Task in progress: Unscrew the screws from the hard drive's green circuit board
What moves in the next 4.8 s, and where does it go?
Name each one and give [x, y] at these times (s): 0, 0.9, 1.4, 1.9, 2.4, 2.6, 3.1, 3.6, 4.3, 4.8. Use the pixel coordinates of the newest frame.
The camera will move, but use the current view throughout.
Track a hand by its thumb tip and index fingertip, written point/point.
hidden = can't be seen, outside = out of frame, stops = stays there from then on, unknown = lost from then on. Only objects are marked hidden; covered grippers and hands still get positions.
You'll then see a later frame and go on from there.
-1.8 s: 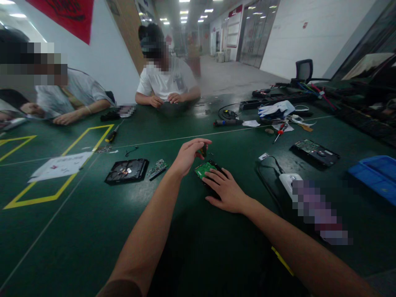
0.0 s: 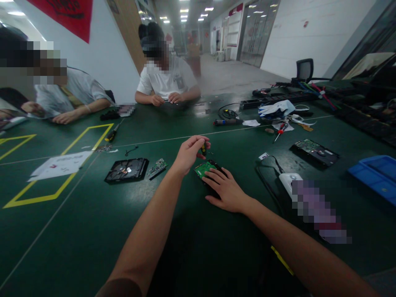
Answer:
left hand: [205, 140]/[208, 141] [206, 142]/[211, 140] [208, 140]/[208, 141] [207, 141]/[208, 142] [210, 144]/[208, 144] [211, 145]/[209, 144] [212, 146]/[208, 145] [213, 149]/[209, 147] [214, 151]/[210, 149] [208, 144]/[205, 143]

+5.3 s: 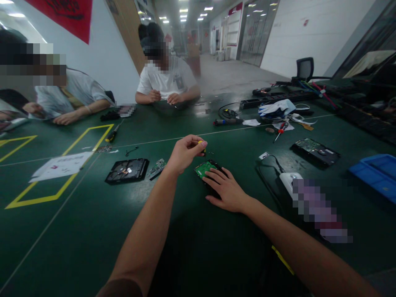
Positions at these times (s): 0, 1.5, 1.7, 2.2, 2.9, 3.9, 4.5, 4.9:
left hand: [207, 143]/[204, 143] [207, 143]/[209, 139] [209, 144]/[207, 142] [208, 143]/[208, 138] [206, 139]/[211, 139] [206, 139]/[210, 141] [205, 139]/[210, 142] [208, 141]/[206, 142]

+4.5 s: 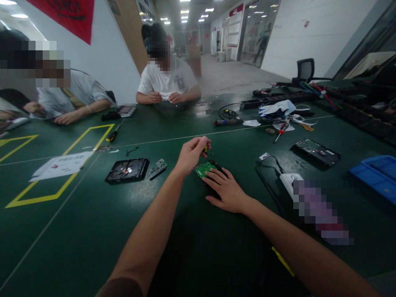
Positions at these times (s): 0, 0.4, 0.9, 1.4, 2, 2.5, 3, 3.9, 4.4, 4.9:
left hand: [205, 139]/[210, 142] [208, 141]/[206, 143] [208, 141]/[212, 143] [213, 143]/[213, 143] [209, 141]/[206, 145] [205, 141]/[210, 141] [212, 145]/[207, 144] [208, 142]/[208, 144] stops

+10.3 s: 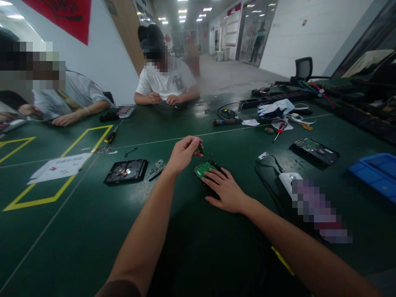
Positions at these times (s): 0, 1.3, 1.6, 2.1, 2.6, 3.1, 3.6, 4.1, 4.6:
yellow and black screwdriver: [200, 149] [201, 150] [202, 152] [202, 152] [201, 150] [198, 144] [227, 164] [231, 166] [231, 166]
left hand: [200, 139]/[203, 142] [201, 140]/[204, 143] [204, 143]/[208, 144] [204, 143]/[205, 146] [201, 141]/[203, 143] [196, 134]/[199, 137] [230, 157]/[234, 157] [203, 159]/[204, 159] [206, 162]/[207, 162]

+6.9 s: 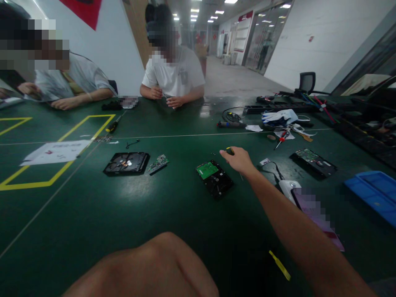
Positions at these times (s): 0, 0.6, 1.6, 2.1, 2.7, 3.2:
yellow and black screwdriver: [234, 158] [221, 153] [253, 188] [253, 186] [255, 194] [254, 188]
hard drive with green circuit board: [215, 178] [215, 178] [215, 179] [212, 179] [211, 180] [214, 188]
right hand: [222, 152]/[228, 158] [215, 152]/[217, 150] [237, 177]/[238, 177] [238, 175]/[239, 174] [238, 182]/[240, 182] [238, 179]/[239, 179]

